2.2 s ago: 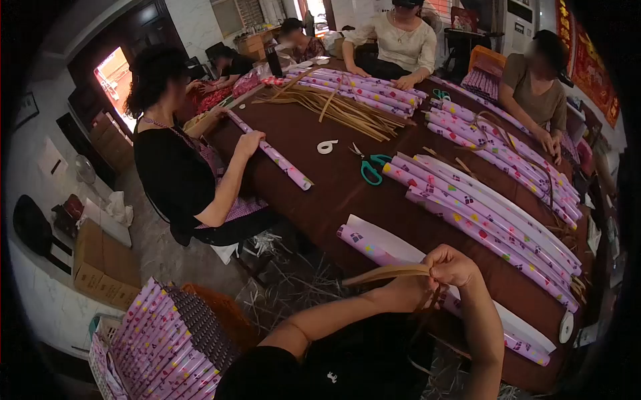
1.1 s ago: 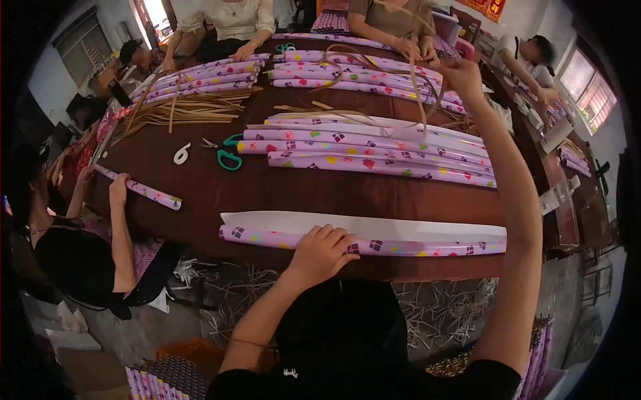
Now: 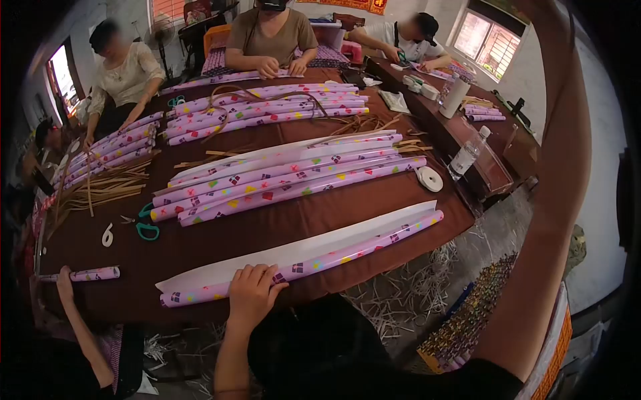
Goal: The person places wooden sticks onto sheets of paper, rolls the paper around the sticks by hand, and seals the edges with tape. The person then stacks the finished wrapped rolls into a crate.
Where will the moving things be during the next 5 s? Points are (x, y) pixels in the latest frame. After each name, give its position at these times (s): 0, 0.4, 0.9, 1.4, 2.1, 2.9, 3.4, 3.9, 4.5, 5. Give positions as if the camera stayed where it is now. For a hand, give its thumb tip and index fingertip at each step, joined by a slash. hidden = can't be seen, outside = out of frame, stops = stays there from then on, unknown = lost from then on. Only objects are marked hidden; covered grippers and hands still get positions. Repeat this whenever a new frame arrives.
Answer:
purple patterned wrapping paper roll: (306, 262) (294, 265) (283, 268) (286, 269) (272, 276) stops
long thin tan strip: (339, 164) (311, 293) (287, 297) (255, 292) (248, 275) (248, 274) (251, 277) stops
left hand: (285, 286)/(274, 268) (290, 294)/(271, 268) (274, 277)/(271, 269) (295, 301)/(271, 267) (226, 296)/(217, 287) (166, 286)/(163, 287) (163, 281)/(161, 280) stops
right hand: outside (294, 301)/(316, 315) (293, 299)/(314, 281) (203, 268)/(203, 276) (203, 275)/(205, 274) (206, 275)/(200, 268) (205, 276)/(204, 273) (204, 273)/(206, 271) stops

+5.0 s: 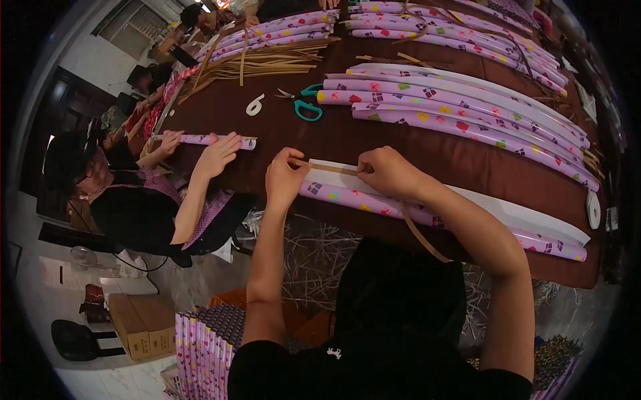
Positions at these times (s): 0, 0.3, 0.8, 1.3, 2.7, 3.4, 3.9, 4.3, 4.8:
purple patterned wrapping paper roll: (429, 214) (426, 214) (427, 214) (432, 209) (465, 219) (471, 219) (488, 231) stops
long thin tan strip: (405, 208) (404, 207) (399, 206) (424, 195) (462, 195) (476, 200) (495, 213) (494, 210) (490, 210)
left hand: (305, 165)/(300, 160) (350, 186)/(350, 178) (356, 192)/(353, 174) (357, 192)/(356, 175) (465, 221)/(460, 200) (463, 224)/(456, 200) (451, 223)/(447, 199) stops
right hand: (363, 175)/(364, 174) (362, 177)/(364, 174) (361, 180)/(358, 174) (443, 204)/(447, 188) (468, 198)/(480, 184) (560, 236)/(557, 239) (585, 243)/(585, 247) (578, 235)/(578, 240) (574, 236)/(577, 239)

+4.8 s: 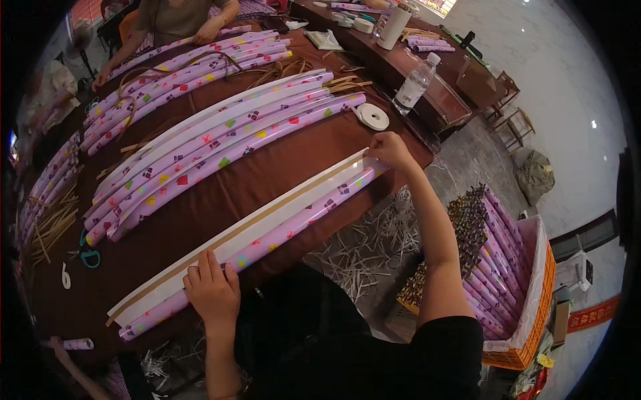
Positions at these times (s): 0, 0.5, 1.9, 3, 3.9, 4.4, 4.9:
purple patterned wrapping paper roll: (264, 238) (259, 237) (218, 251) (258, 217) (253, 254) (256, 261) (264, 264)
long thin tan strip: (254, 220) (249, 222) (205, 246) (243, 208) (234, 244) hidden hidden
left hand: (226, 265)/(208, 251) (226, 265)/(206, 251) (255, 252)/(243, 242) (291, 232)/(286, 227) (254, 271)/(247, 252) (247, 277)/(240, 268) (247, 282)/(241, 255)
right hand: (366, 153)/(373, 152) (382, 142)/(387, 132) (303, 220)/(298, 194) (333, 207)/(332, 181) (271, 234)/(277, 220) (279, 248)/(264, 247) (288, 261)/(267, 257)

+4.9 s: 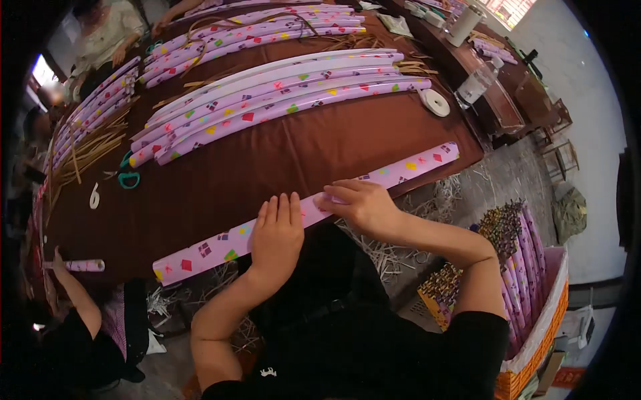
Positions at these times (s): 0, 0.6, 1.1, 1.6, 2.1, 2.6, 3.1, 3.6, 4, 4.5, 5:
purple patterned wrapping paper roll: (314, 208) (327, 194) (308, 198) (310, 194) (310, 195) (308, 190) (323, 185) (334, 180) (323, 185) (334, 179) (329, 181)
left hand: (292, 223)/(293, 195) (285, 214)/(290, 185) (288, 213)/(291, 188) (287, 206)/(291, 180) (289, 206)/(298, 179) (298, 204)/(290, 171) (294, 200)/(289, 170) (293, 198)/(289, 169) unknown
right hand: (338, 210)/(320, 201) (334, 204)/(316, 191) (340, 200)/(314, 182) (339, 197)/(311, 181) (336, 198)/(311, 182) (320, 228)/(302, 191) (329, 209)/(327, 166) (403, 169)/(414, 139) (446, 149)/(457, 134) (312, 231)/(308, 181) (410, 172)/(415, 142)

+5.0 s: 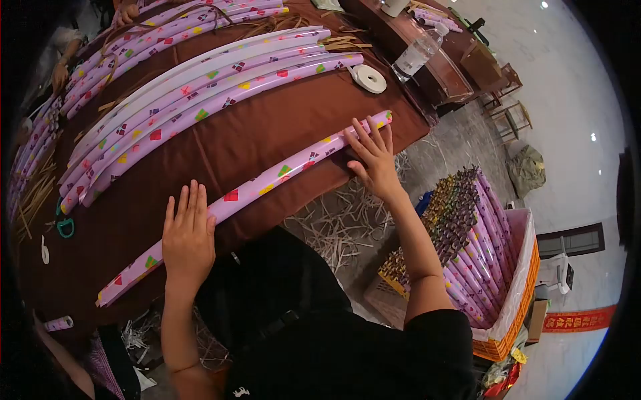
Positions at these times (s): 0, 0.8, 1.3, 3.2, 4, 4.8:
right hand: (343, 163)/(345, 129) (354, 149)/(344, 136) (348, 147)/(343, 136) (341, 152)/(336, 141) (342, 155)/(332, 141) (336, 151)/(332, 142)

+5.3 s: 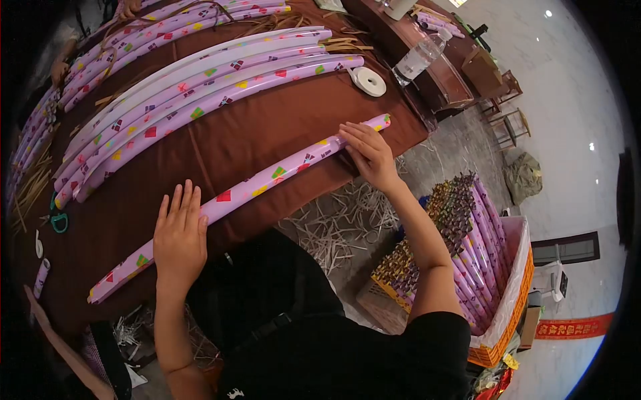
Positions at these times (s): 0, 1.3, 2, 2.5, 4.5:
right hand: (349, 148)/(343, 130) (337, 176)/(341, 142) (350, 154)/(344, 140) (347, 155)/(341, 144) (339, 153)/(343, 147)

